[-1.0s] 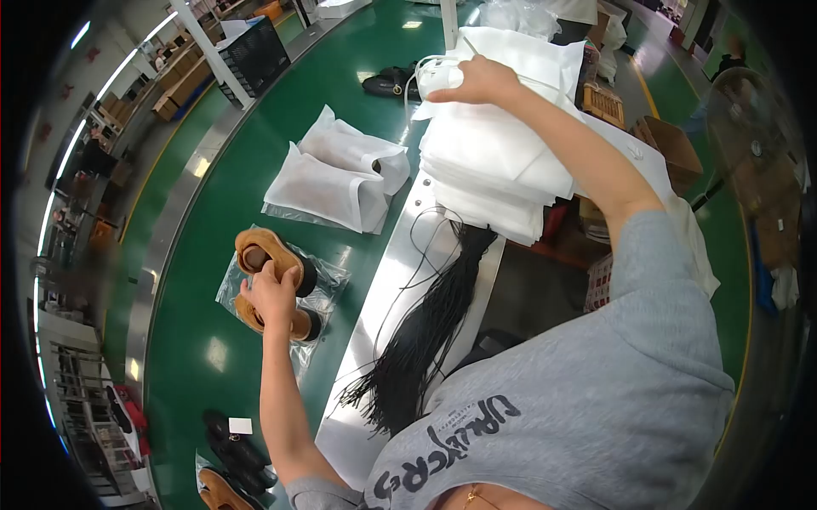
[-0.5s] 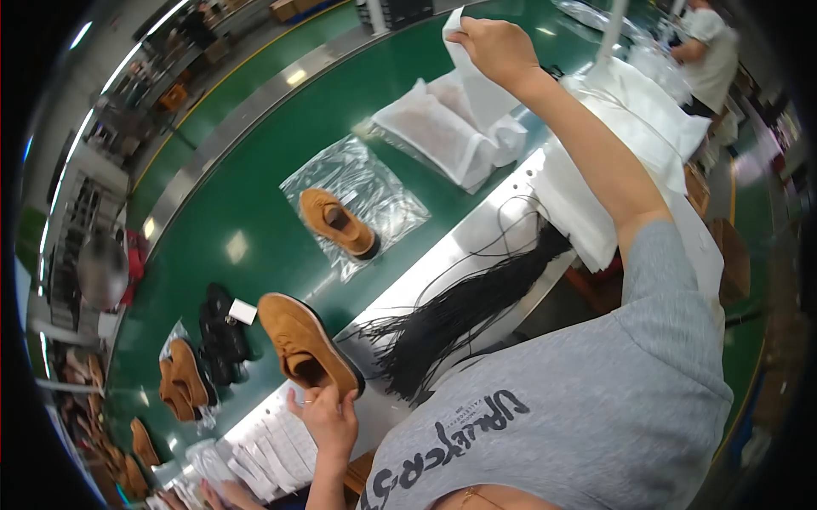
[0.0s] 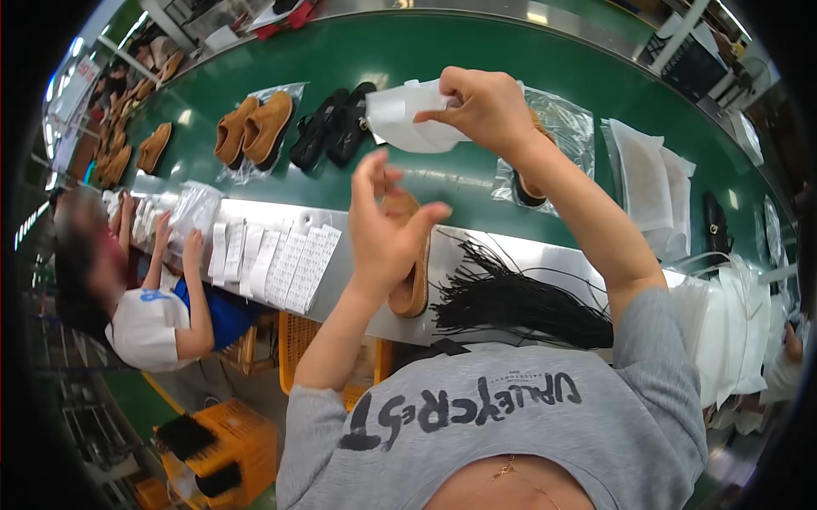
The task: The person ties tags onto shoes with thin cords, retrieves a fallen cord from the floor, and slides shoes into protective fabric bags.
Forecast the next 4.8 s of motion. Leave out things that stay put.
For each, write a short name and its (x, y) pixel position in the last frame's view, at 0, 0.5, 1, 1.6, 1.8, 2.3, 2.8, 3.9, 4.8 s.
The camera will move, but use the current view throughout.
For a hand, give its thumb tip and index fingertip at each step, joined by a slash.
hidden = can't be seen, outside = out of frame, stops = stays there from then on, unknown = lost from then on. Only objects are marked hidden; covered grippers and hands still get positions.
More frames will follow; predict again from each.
white fabric shoe bag: (411, 117) (375, 150) (429, 110) (436, 133) (426, 118) (389, 94) (375, 140) (412, 210) (405, 248)
left hand: (448, 207)/(388, 157) (316, 148)/(327, 130) (327, 177)/(322, 163) (392, 157)/(402, 144) (370, 127)/(391, 109) (348, 112)/(353, 73) (371, 188)/(355, 180) (388, 289)/(390, 280) (391, 332)/(400, 302)
right hand: (426, 111)/(456, 99) (469, 165)/(464, 146) (545, 119)/(539, 110) (457, 85)/(426, 62) (469, 104)/(455, 94) (448, 109)/(443, 99) (419, 168)/(420, 165) (445, 296)/(442, 276) (476, 301)/(455, 283)

